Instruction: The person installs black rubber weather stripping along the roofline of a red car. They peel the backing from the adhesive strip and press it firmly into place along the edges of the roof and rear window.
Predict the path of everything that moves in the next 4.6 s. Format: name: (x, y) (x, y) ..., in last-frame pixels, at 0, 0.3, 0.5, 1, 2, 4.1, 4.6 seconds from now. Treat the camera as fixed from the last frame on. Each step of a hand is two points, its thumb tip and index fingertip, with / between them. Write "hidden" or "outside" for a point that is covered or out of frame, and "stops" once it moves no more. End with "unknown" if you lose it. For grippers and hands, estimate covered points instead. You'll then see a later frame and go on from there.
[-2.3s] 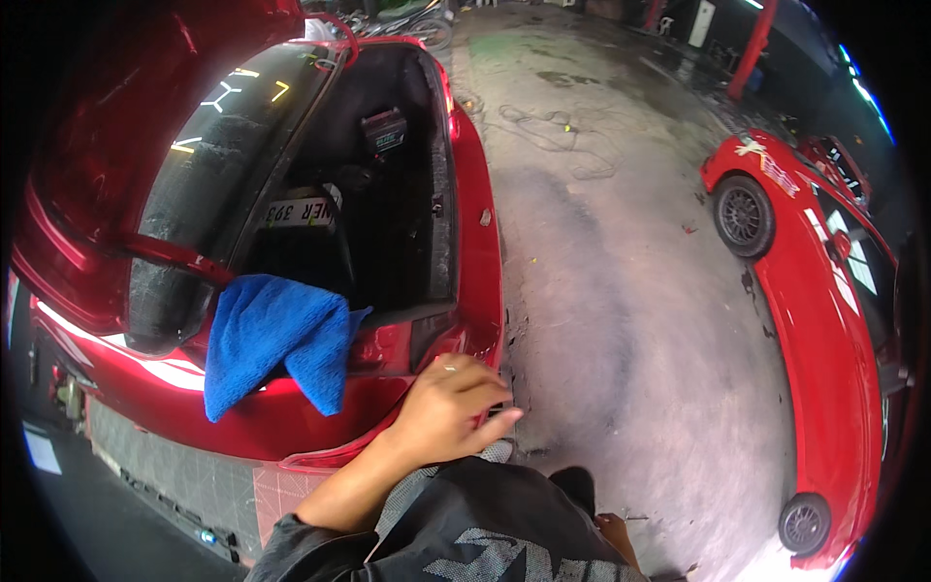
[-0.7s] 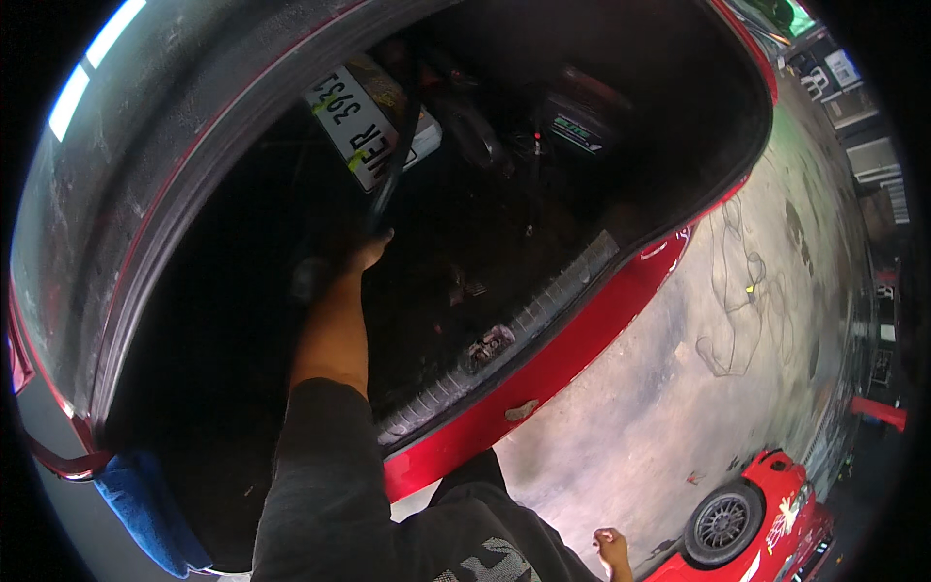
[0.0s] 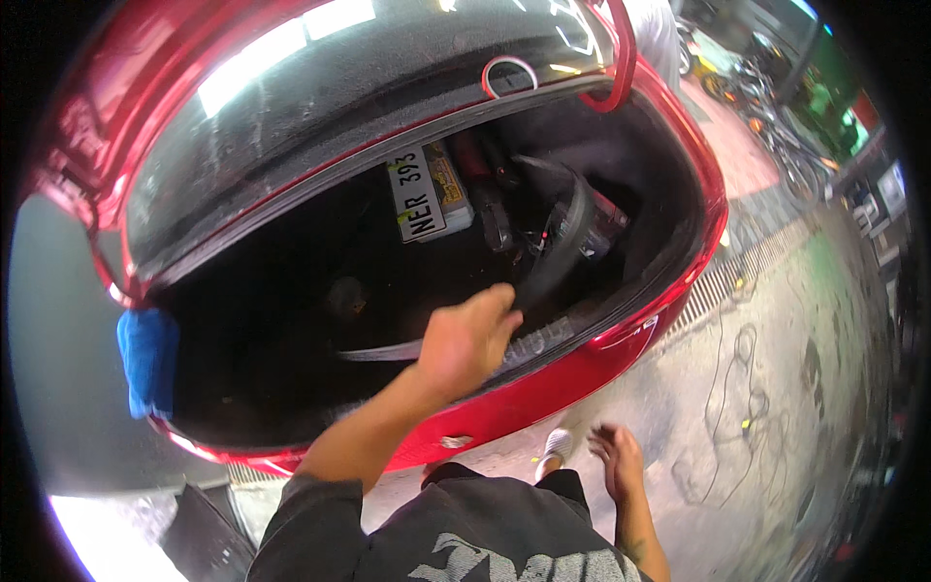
long black rubber weather strip: (532, 290) (617, 448) (611, 503) (633, 561) (736, 561) (771, 93) (725, 45)
left hand: (516, 322)/(506, 302) (542, 508)/(548, 493) (517, 518)/(518, 504) (430, 520)/(417, 515) (764, 568)/(785, 552) unknown
right hand: (619, 429)/(602, 424) (686, 302)/(653, 302) (700, 377)/(678, 359) (836, 478)/(822, 486) (808, 517)/(800, 520) (756, 160)/(750, 156) (722, 46)/(714, 41)

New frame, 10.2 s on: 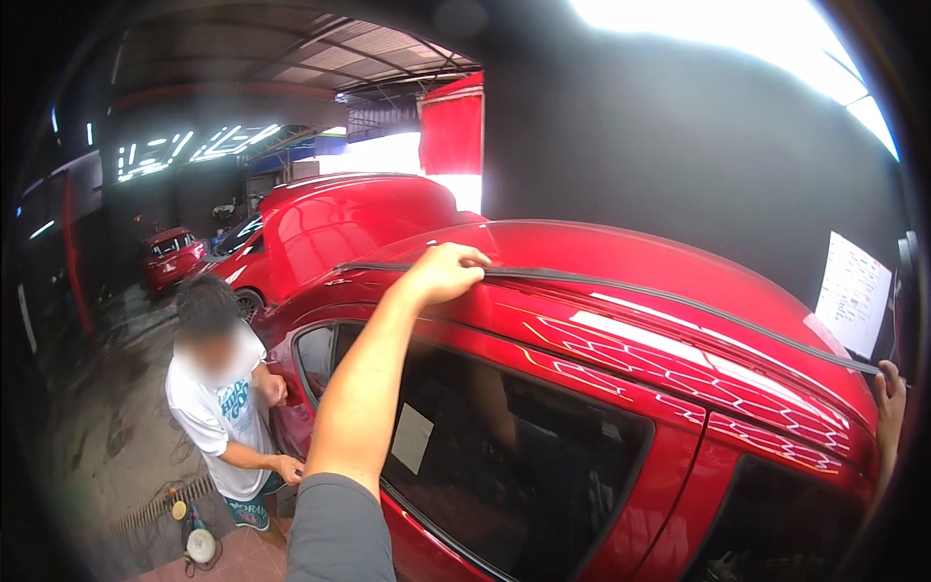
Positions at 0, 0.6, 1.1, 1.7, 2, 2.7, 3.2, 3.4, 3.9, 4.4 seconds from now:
long black rubber weather strip: (626, 287) (714, 343) (838, 442) (863, 417) (876, 418) (881, 415) (881, 417) (881, 415) stops
left hand: (480, 272)/(487, 261) (441, 258)/(422, 267) (823, 435)/(812, 403) (833, 382)/(835, 355) (868, 454)/(872, 435) (863, 460)/(868, 452) (865, 483)/(873, 462) (865, 474)/(874, 449) (867, 463)/(874, 438) (867, 468)/(866, 443)
right hand: (883, 370)/(885, 359) (845, 427)/(857, 389) unknown

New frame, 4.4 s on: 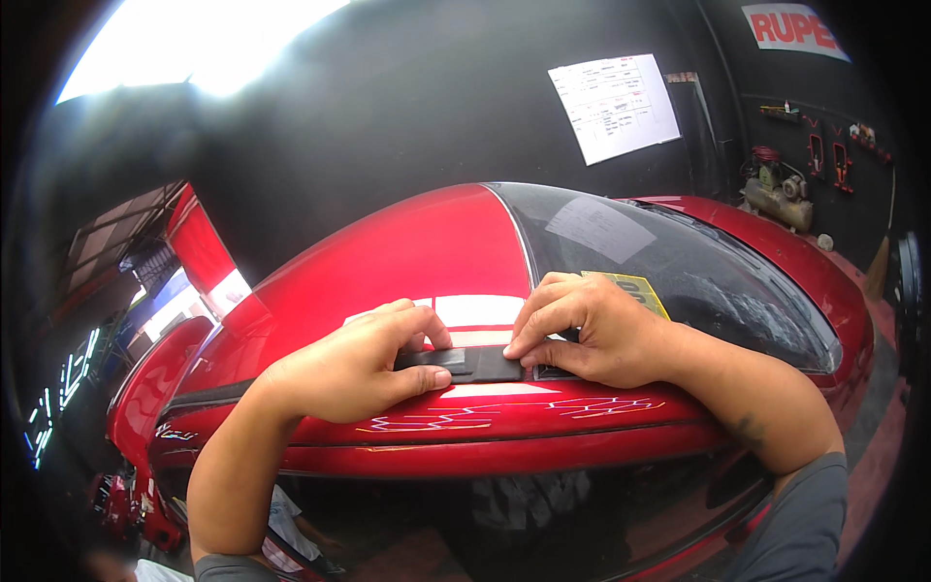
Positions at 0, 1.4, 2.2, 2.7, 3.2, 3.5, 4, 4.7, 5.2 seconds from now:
long black rubber weather strip: (233, 391) (260, 384) (228, 398) (243, 378) (245, 370) (242, 374) (257, 366) (237, 394) (235, 398)
left hand: (444, 385)/(436, 346) (496, 446)/(488, 362) (508, 373)/(479, 350) (521, 362)/(501, 341) (531, 364)/(510, 327) (532, 358)/(505, 330) (541, 371)/(518, 349) (377, 413)/(345, 371) (368, 401)/(346, 372)
right hand: (528, 362)/(513, 355) (559, 362)/(530, 367) (555, 416)/(511, 341) unknown

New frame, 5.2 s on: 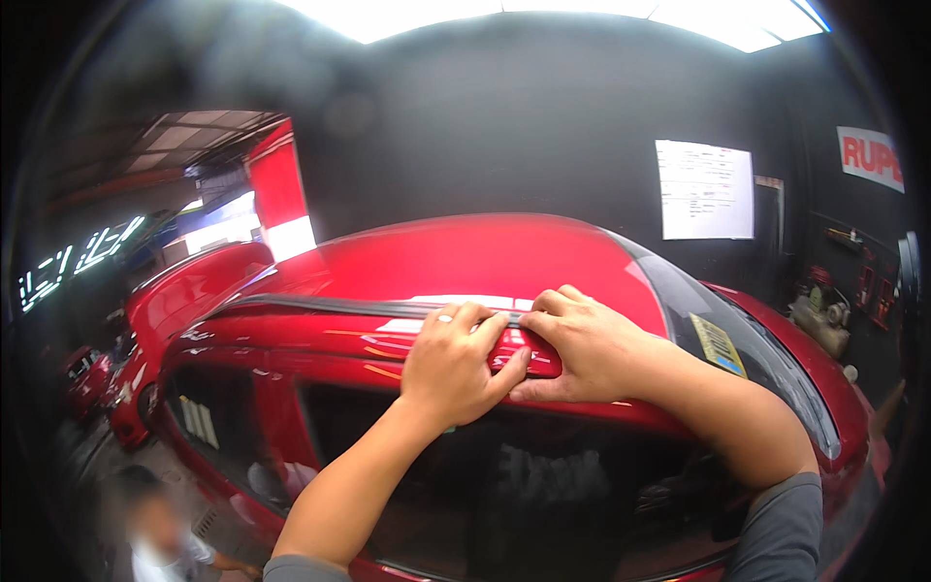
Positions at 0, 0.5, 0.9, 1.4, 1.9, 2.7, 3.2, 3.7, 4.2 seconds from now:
long black rubber weather strip: (372, 308) (341, 310) (367, 312) (357, 306) (359, 311) (355, 307) (367, 306) (331, 308) (313, 307)
left hand: (518, 353)/(502, 323) (431, 333)/(422, 317) (424, 329)/(428, 318) (455, 328)/(450, 322) (509, 346)/(512, 322) (592, 356)/(590, 335) (600, 354)/(594, 327) (627, 367)/(607, 334) (340, 315)/(345, 299)
right hand: (521, 392)/(541, 330) (501, 381)/(536, 334) (433, 373)/(463, 326) (459, 359)/(484, 335) (530, 369)/(573, 342) (598, 383)/(622, 345) (616, 375)/(641, 341) (629, 379)/(651, 350) (436, 361)/(474, 320)

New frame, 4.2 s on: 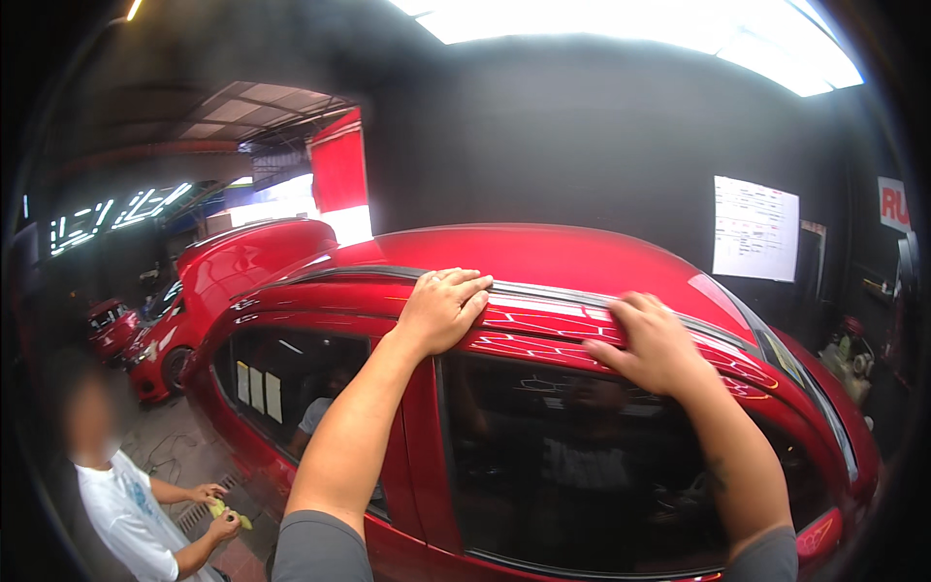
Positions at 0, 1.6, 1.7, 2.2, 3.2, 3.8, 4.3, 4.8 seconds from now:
long black rubber weather strip: (465, 282) (459, 279) (459, 279) (459, 279) (446, 279) stops
left hand: (491, 295)/(489, 281) (542, 302)/(540, 299) (541, 303)/(539, 300) (578, 309)/(575, 300) (433, 289)/(444, 280) (429, 292)/(434, 286) (390, 284)/(400, 272) (390, 282)/(403, 283)
right hand: (596, 347)/(623, 316) (542, 322)/(580, 309) (540, 325)/(579, 310) (589, 334)/(634, 317) (462, 300)/(485, 295) (466, 292)/(483, 298) (468, 288)/(483, 289) (395, 289)/(418, 290)

